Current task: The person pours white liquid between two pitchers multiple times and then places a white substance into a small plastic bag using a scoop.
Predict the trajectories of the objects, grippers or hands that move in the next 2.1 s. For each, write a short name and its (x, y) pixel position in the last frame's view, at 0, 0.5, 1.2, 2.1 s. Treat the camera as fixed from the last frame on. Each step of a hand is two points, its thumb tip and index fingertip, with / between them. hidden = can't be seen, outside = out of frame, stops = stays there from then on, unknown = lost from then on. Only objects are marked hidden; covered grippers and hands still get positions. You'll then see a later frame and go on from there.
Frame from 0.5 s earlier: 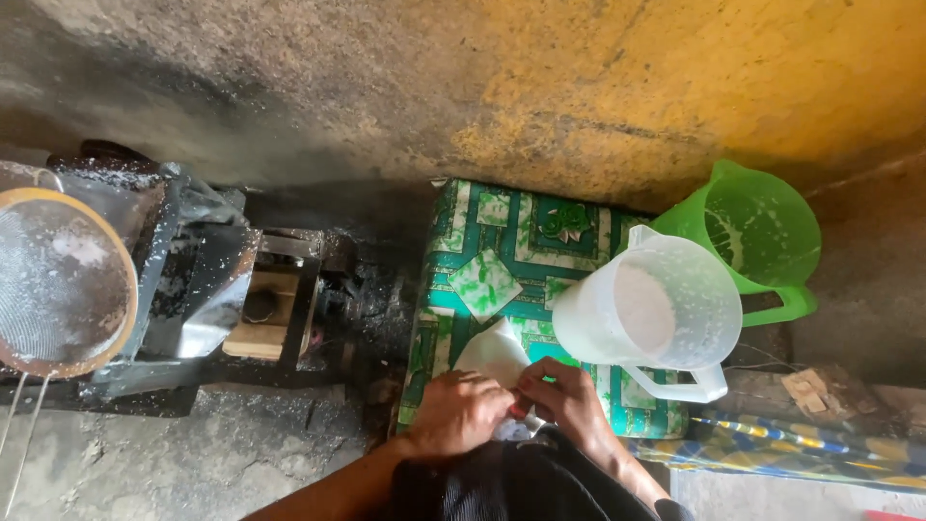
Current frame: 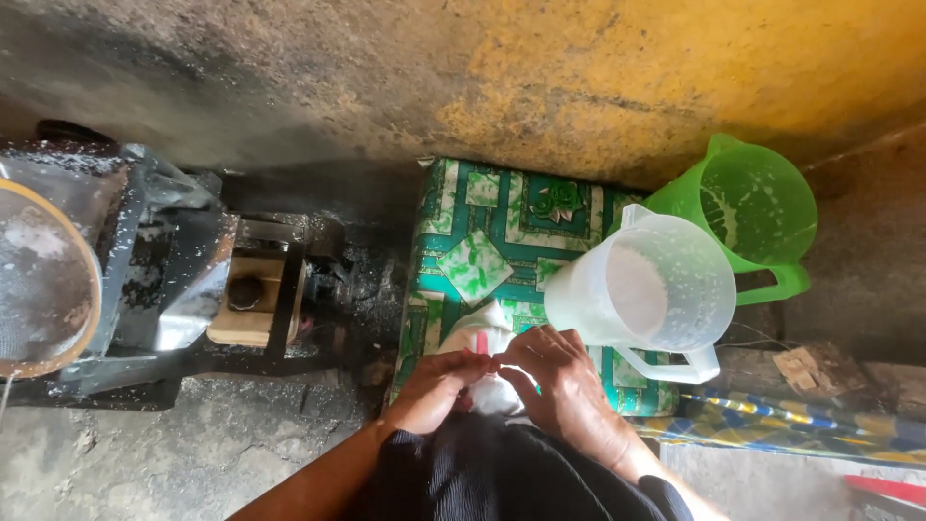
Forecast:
small plastic bag of white substance: (482, 356) (494, 362) (496, 354) (476, 333)
left hand: (481, 364)/(493, 364) (466, 365)/(457, 365) (487, 378)/(492, 393) (427, 308)/(459, 305)
right hand: (498, 373)/(498, 363) (542, 410)/(563, 425) (526, 397)/(532, 396) (466, 282)/(460, 297)

